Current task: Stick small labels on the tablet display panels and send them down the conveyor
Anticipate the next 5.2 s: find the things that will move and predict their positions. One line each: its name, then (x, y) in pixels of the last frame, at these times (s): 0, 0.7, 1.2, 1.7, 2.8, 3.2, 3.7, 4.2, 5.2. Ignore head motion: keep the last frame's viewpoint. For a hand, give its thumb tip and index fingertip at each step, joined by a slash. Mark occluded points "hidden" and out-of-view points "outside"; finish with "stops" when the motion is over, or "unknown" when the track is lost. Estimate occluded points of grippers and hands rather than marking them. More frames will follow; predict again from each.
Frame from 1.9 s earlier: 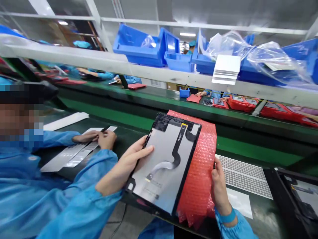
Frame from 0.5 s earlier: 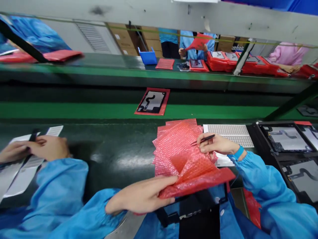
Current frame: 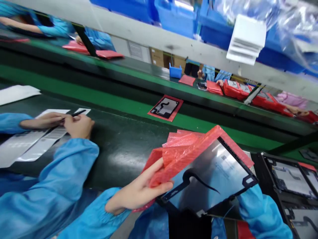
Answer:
tablet display panel: (209, 183) (193, 164) (200, 157) (197, 158) (192, 157) stops
black tweezers: (215, 152) (216, 147) (221, 153) (214, 151) (221, 147) (221, 147) (220, 147) (221, 146) (213, 148)
red bubble wrap sleeve: hidden (168, 144) (164, 159) (129, 163) (135, 155) stops
left hand: (170, 188)/(176, 162) (182, 168)/(180, 161) (165, 155)/(167, 157) (117, 158)/(106, 153) (213, 173)/(211, 160) (212, 171)/(210, 160) (210, 171)/(210, 161) (209, 171)/(209, 162) (202, 167)/(204, 156)

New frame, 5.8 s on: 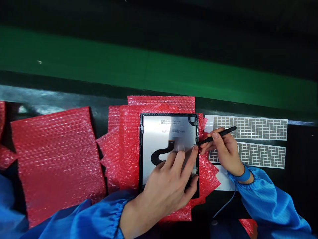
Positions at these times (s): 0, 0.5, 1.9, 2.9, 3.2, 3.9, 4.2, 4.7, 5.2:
tablet display panel: (169, 153) (169, 153) (169, 153) (169, 153) (169, 153) (169, 153) (169, 153) (169, 153) (177, 147)
black tweezers: (217, 135) (248, 148) (242, 185) (240, 172) (163, 140) (160, 125) (162, 125) (188, 139) (233, 149)
red bubble wrap sleeve: (159, 156) (159, 156) (159, 156) (159, 156) (159, 156) (159, 156) (159, 156) (154, 165) (153, 157)
left hand: (192, 171)/(196, 146) (192, 169)/(194, 144) (208, 214)/(215, 188) (138, 166)/(143, 157) (141, 157)/(139, 145) (141, 157)/(138, 146) (142, 158)/(143, 144) (126, 151)/(125, 154) (158, 118)/(143, 96)
right hand: (213, 132)/(208, 136) (245, 146)/(236, 145) (235, 184)/(231, 183) (237, 169)/(234, 171) (148, 138)/(164, 141) (147, 124)/(156, 130) (147, 125)/(155, 130) (181, 136)/(182, 138) (239, 146)/(224, 141)

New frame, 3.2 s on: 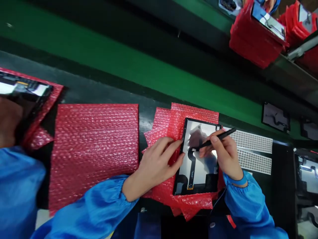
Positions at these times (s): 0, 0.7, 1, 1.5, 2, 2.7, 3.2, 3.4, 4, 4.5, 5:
tablet display panel: (199, 157) (199, 157) (199, 157) (199, 157) (216, 147) (221, 76) stops
tablet display panel: (276, 117) (276, 117) (276, 117) (276, 117) (276, 117) (239, 107) (249, 96) (230, 120) (194, 163) (197, 163) (188, 172)
black tweezers: (215, 139) (202, 129) (202, 129) (222, 141) (247, 151) (253, 152) (263, 153) (264, 154) (245, 143) (245, 145) (244, 146)
red bubble wrap sleeve: (191, 157) (191, 157) (191, 157) (193, 159) (207, 151) (213, 78) stops
red bubble wrap sleeve: hidden hidden hidden hidden (187, 161) (187, 161) (187, 161) (187, 161) (187, 161) (187, 162) (178, 164)
left hand: (181, 152)/(182, 142) (180, 152)/(180, 143) (180, 153)/(184, 142) (167, 146)/(164, 149) (204, 125)/(195, 109) (235, 97)/(228, 96) (252, 85)/(246, 78) (228, 93)/(221, 89) (188, 130)/(178, 128) (187, 132)/(187, 127) (205, 122)/(199, 119)
right hand: (212, 135)/(209, 140) (195, 127)/(193, 133) (193, 128)/(193, 132) (220, 138)/(214, 141) (253, 149)/(240, 146) (260, 151)/(246, 148) (270, 152)/(256, 148) (271, 153)/(258, 148) (244, 141)/(237, 141) (245, 142)/(237, 142) (244, 144)/(235, 144)

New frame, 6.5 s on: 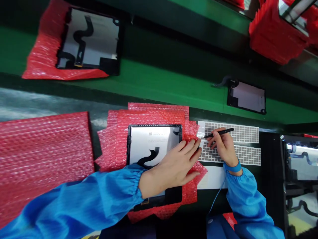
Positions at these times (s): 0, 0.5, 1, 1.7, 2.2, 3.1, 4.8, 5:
tablet display panel: (247, 97) (247, 97) (247, 97) (247, 97) (247, 97) (247, 97) (134, 151) (31, 176)
black tweezers: (219, 133) (220, 134) (198, 141) (198, 141) (197, 141) (230, 143) (225, 149) (228, 150)
left hand: (201, 172)/(201, 148) (200, 192)/(203, 173) (179, 176)/(181, 159) (179, 175)/(181, 159) (179, 175)/(181, 158) (190, 126)/(181, 130) (99, 230)/(103, 181) (58, 229)/(38, 213)
right hand: (214, 132)/(212, 132) (218, 131)/(214, 134) (193, 140)/(192, 143) (192, 140)/(191, 144) (192, 140)/(191, 143) (230, 141)/(223, 141) (226, 148)/(217, 147) (226, 151)/(219, 146)

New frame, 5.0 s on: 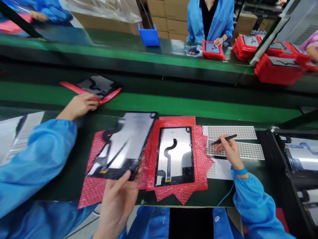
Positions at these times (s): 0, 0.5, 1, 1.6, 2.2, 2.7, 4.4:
tablet display panel: (124, 145) (122, 162) (122, 162) (122, 162) (122, 162) (122, 162) (125, 163)
black tweezers: (224, 139) (229, 161) (227, 161) (194, 139) (173, 134) (173, 134) (222, 141)
red bubble wrap sleeve: (104, 169) (104, 169) (104, 169) (104, 169) (104, 169) (104, 169) (114, 167)
right hand: (221, 138)/(219, 140) (225, 161)/(223, 161) (221, 161)/(221, 161) (190, 137)/(191, 141) (166, 135)/(168, 137) (166, 134)/(169, 137) (221, 139)/(218, 140)

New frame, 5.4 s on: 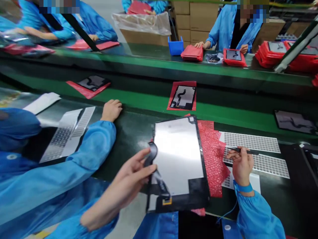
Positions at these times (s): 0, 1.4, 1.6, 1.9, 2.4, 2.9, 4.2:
tablet display panel: (178, 163) (187, 157) stops
black tweezers: (241, 151) (243, 148) (236, 152) (235, 152) (233, 145) (214, 140) (230, 143)
left hand: (164, 164)/(160, 150) (169, 149)/(163, 140) (191, 161)/(195, 152) (205, 171)/(206, 158) (204, 170)/(204, 156) (203, 166)/(203, 154) (203, 165)/(203, 149)
right hand: (243, 148)/(238, 148) (238, 146)/(237, 148) (231, 150)/(230, 153) (230, 150)/(229, 153) (230, 142)/(229, 147) (211, 138)/(212, 143) (226, 142)/(225, 145)

